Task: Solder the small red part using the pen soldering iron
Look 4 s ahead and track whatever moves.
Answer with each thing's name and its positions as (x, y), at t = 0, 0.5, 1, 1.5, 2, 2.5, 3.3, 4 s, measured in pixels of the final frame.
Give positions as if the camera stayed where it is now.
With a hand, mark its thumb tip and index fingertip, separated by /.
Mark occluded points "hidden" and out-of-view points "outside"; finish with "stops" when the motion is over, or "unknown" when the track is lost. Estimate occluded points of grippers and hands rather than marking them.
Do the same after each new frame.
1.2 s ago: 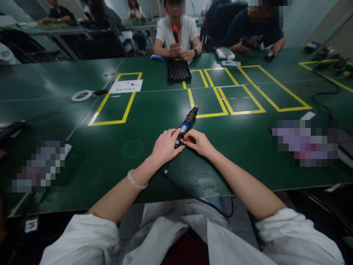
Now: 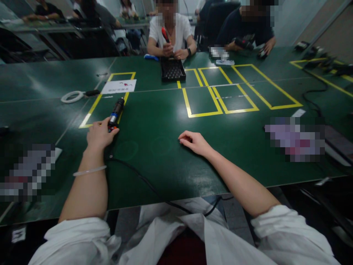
black and blue corded pen tool: (116, 114) (101, 115) (99, 118) stops
small red part: (112, 129) (104, 128) (125, 125) (175, 144) (175, 142) stops
left hand: (119, 129)/(110, 118) (110, 130)/(98, 124) (126, 123)/(125, 121) (177, 142)/(175, 142) (176, 140)/(176, 142) (177, 144)/(176, 140) (175, 144)/(174, 143) (173, 142)/(173, 137)
right hand: (181, 141)/(179, 141) (180, 141)/(179, 142) (180, 142)/(179, 142) (176, 147)/(176, 142) (176, 145)/(177, 140) (177, 144)/(178, 139) stops

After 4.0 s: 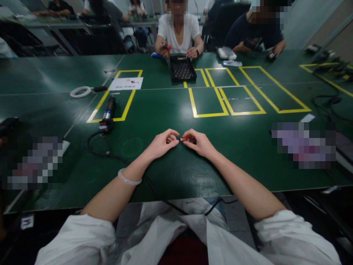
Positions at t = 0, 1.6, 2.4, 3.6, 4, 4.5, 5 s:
black and blue corded pen tool: (109, 113) hidden (183, 126) (178, 122) (124, 112) (113, 112) (103, 113)

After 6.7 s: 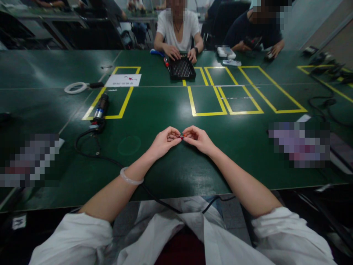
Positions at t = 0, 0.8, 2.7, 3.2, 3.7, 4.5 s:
black and blue corded pen tool: (100, 112) (100, 112) (100, 112) (104, 110) (145, 112) (182, 125)
left hand: (183, 140)/(180, 136) (181, 139)/(178, 140) (107, 123)/(91, 124) (114, 126)/(102, 124) (151, 130)/(141, 120) (178, 145)/(175, 131)
right hand: (183, 139)/(183, 135) (184, 141)/(182, 138) (184, 142)/(182, 139) (183, 142)/(182, 139) (183, 141)/(183, 138) (183, 144)/(183, 142)

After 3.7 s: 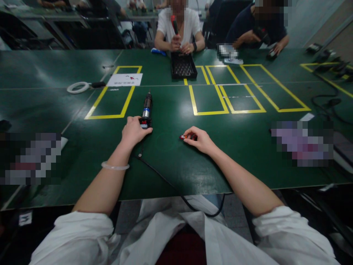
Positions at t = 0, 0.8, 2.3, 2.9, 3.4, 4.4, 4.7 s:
black and blue corded pen tool: (147, 111) (184, 124) (179, 119) (133, 113) (106, 110) stops
left hand: (152, 129)/(142, 119) (179, 144)/(177, 130) (172, 135)/(170, 121) unknown

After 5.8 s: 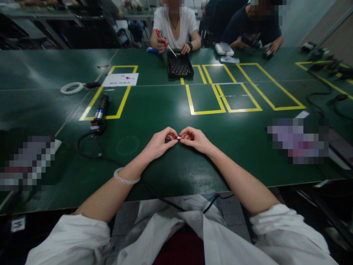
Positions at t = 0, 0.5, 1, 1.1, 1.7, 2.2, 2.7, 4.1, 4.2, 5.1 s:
black and blue corded pen tool: (101, 112) (101, 112) (101, 112) (101, 112) (101, 112) (101, 110) hidden (179, 123) (179, 123) (161, 113)
left hand: (179, 141)/(178, 138) (178, 140)/(177, 139) (176, 141)/(175, 143) (176, 142)/(175, 143) (130, 118)/(123, 112) (110, 128)/(101, 122) unknown

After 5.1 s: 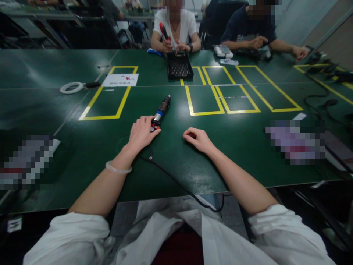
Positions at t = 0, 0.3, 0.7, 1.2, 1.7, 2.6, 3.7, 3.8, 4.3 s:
black and blue corded pen tool: (161, 113) (126, 108) (94, 110) (93, 109) stops
left hand: (159, 130)/(154, 118) (130, 122)/(119, 113) (101, 123)/(88, 117) (97, 122)/(91, 121) (176, 132)/(177, 128) (181, 137)/(180, 136) (181, 140)/(179, 136) stops

